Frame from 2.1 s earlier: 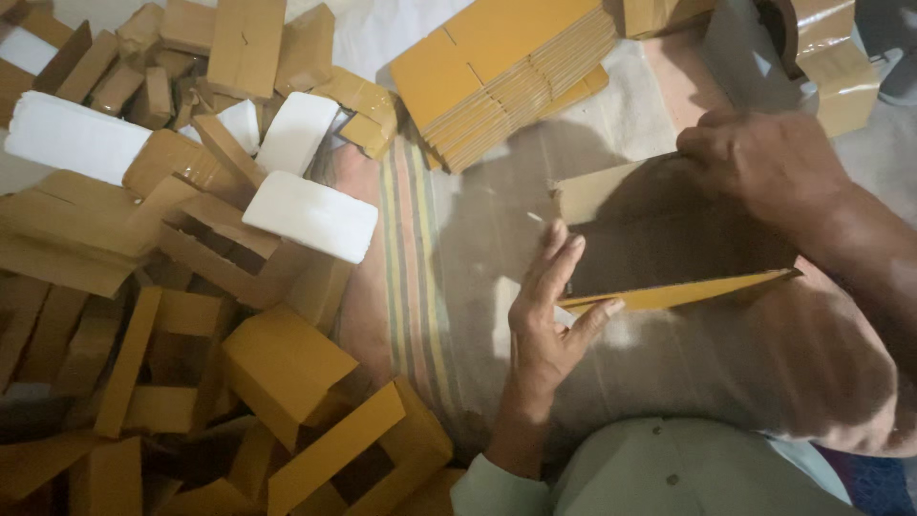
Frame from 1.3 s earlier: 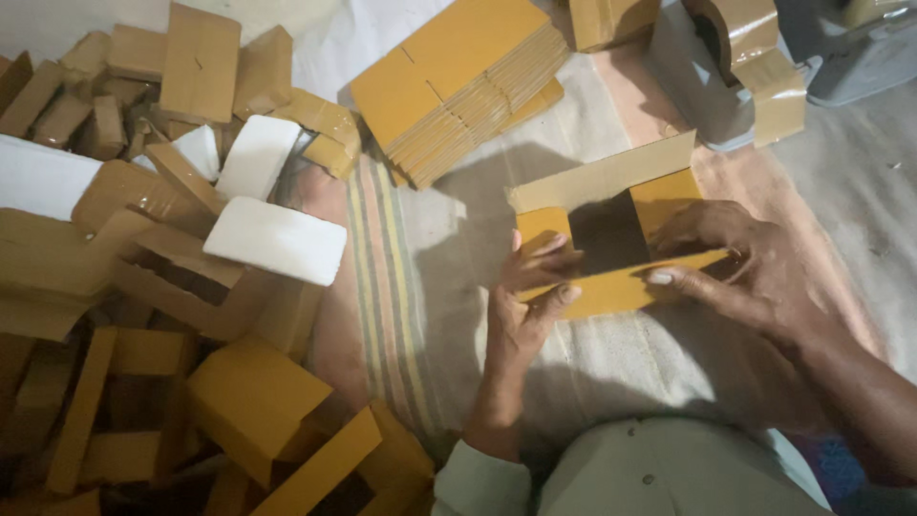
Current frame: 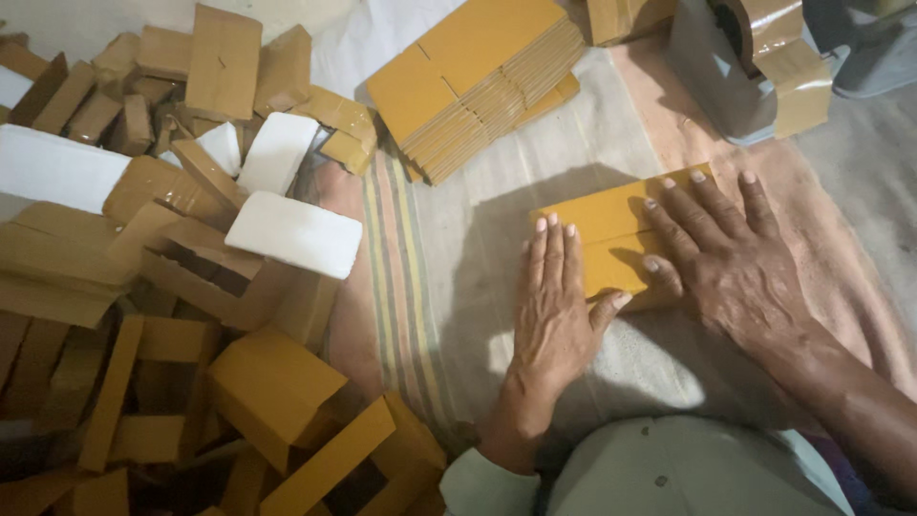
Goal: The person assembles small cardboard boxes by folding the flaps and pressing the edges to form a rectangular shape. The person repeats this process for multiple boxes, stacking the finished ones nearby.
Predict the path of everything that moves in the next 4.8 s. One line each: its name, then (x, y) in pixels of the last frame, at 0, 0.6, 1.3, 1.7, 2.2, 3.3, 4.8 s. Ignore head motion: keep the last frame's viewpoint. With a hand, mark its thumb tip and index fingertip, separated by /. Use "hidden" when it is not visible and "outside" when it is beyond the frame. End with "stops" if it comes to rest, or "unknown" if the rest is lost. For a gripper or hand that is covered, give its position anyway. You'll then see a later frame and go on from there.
small yellow cardboard box: (625, 241) (644, 235) (636, 247) (636, 246) (628, 250) (642, 245) (647, 248)
left hand: (621, 287)/(562, 227) (586, 240)/(571, 233) (582, 193)/(568, 195) (577, 194)/(566, 209) (579, 188)/(570, 214) (618, 183)/(604, 209) (598, 198)/(582, 207)
right hand: (651, 262)/(656, 200) (594, 232)/(592, 173) (595, 215)/(623, 192) (605, 204)/(624, 201) (631, 188)/(654, 200) (630, 190)/(664, 189) (631, 196)/(665, 184)

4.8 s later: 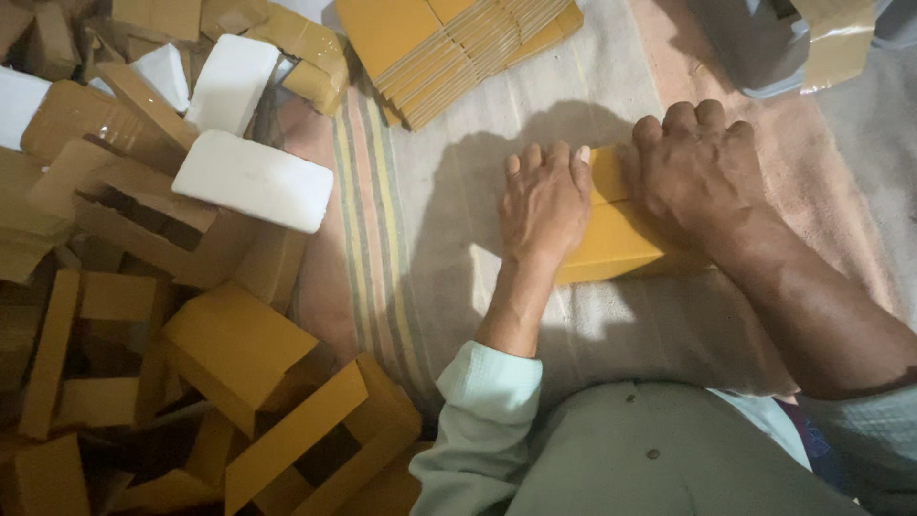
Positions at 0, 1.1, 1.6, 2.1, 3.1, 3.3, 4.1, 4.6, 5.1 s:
small yellow cardboard box: (633, 209) (641, 204) (647, 195) (646, 196) (647, 188) (656, 190) (643, 193) (646, 197) (639, 207)
left hand: (586, 152)/(567, 162) (609, 251)/(579, 190) (600, 240)/(598, 171) (582, 254)/(557, 191) (660, 281)/(641, 151) (687, 263)/(649, 127) (694, 267)/(657, 136) (630, 192)/(623, 158) (562, 207)/(558, 194)
right hand: (622, 151)/(659, 140) (617, 273)/(641, 160) (643, 243)/(620, 175) (716, 251)/(695, 159) (674, 268)/(679, 150) (821, 175)/(765, 112) (735, 104)/(680, 126) (707, 152)/(706, 119) (712, 184)/(731, 146)

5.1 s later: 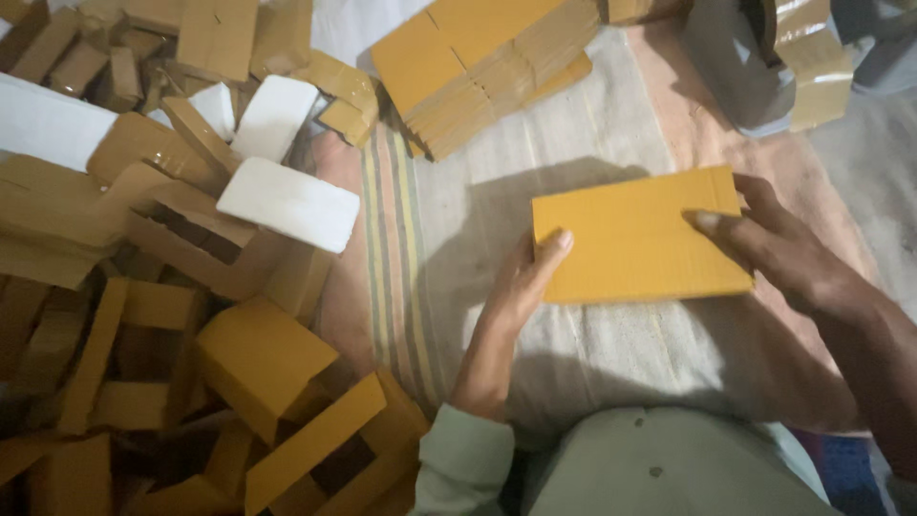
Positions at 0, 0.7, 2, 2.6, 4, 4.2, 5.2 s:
small yellow cardboard box: (639, 238) (629, 232) (617, 253) (620, 259) stops
left hand: (568, 235)/(565, 224) (566, 261)/(562, 224) (553, 273)/(494, 245) (592, 284)/(568, 257) (576, 214)/(562, 213) (572, 221)/(561, 230) (590, 204)/(575, 221)
right hand: (704, 219)/(722, 186) (696, 295)/(702, 186) (680, 265)/(728, 202) (681, 268)/(712, 197) (580, 227)/(602, 214) (588, 223)/(609, 223) (632, 220)/(638, 214)

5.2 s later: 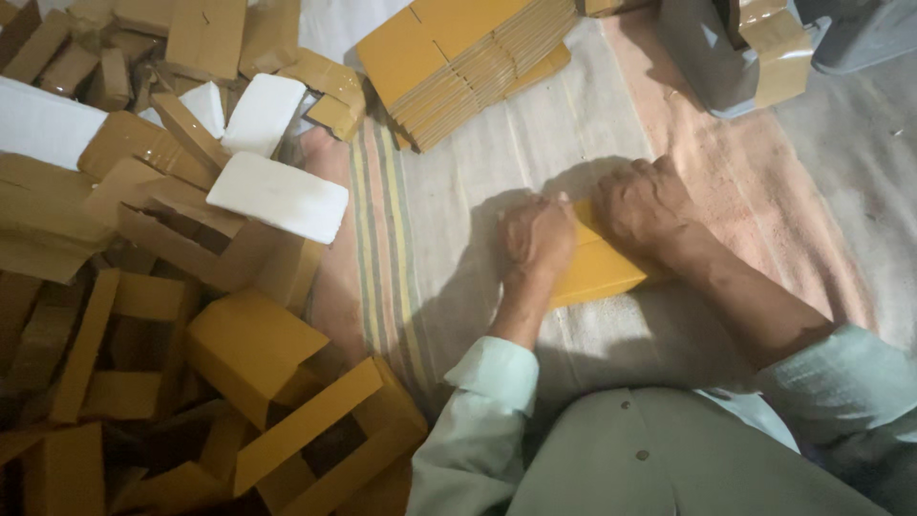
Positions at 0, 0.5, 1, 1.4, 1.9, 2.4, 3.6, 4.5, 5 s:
left hand: (567, 190)/(555, 209) (561, 201)/(547, 211) (578, 229)/(572, 194) (609, 315)/(588, 213) (607, 301)/(570, 210) (585, 289)/(554, 235) (560, 210)/(541, 205) (590, 296)/(562, 223) (581, 246)/(562, 229)
right hand: (608, 205)/(615, 200) (601, 215)/(619, 200) (609, 223)/(622, 172) (604, 302)/(606, 199) (626, 293)/(608, 201) (650, 283)/(648, 206) (615, 234)/(649, 176) (678, 267)/(634, 211) (618, 245)/(638, 191)

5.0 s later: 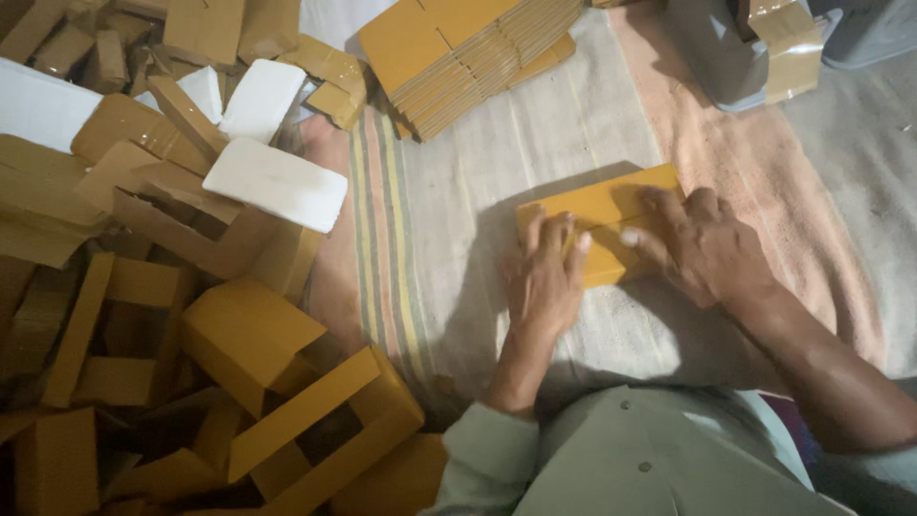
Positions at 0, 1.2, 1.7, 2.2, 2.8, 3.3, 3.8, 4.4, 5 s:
small yellow cardboard box: (603, 229) (624, 228) stops
left hand: (583, 240)/(564, 222) (587, 204)/(572, 195) (586, 205)/(572, 191) (598, 209)/(567, 194) (593, 207)/(568, 195) (587, 208)/(571, 202) (576, 202)/(564, 193) (581, 204)/(565, 189) (580, 203)/(569, 201)
right hand: (621, 238)/(642, 185) (652, 184)/(675, 170) (629, 192)/(665, 165) (625, 196)/(669, 174) (620, 197)/(672, 170) (635, 190)/(672, 168) (638, 191)/(669, 164) (650, 179)/(671, 166) (646, 182)/(666, 164)

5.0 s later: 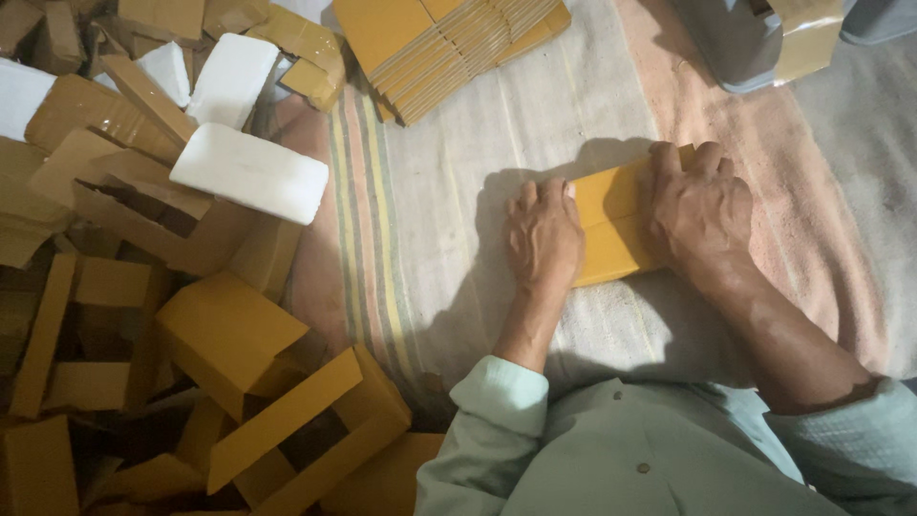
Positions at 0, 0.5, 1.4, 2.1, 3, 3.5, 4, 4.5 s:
left hand: (572, 191)/(561, 187) (576, 190)/(563, 191) (572, 187)/(559, 182) (581, 217)/(568, 173) (595, 196)/(553, 164) (596, 200)/(549, 168) (574, 194)/(554, 187) (577, 193)/(558, 166)
right hand: (643, 168)/(664, 147) (648, 172)/(668, 147) (646, 176)/(672, 150) (643, 185)/(652, 142) (615, 196)/(638, 147) (619, 192)/(649, 144) (640, 187)/(653, 142) (651, 182)/(661, 141)

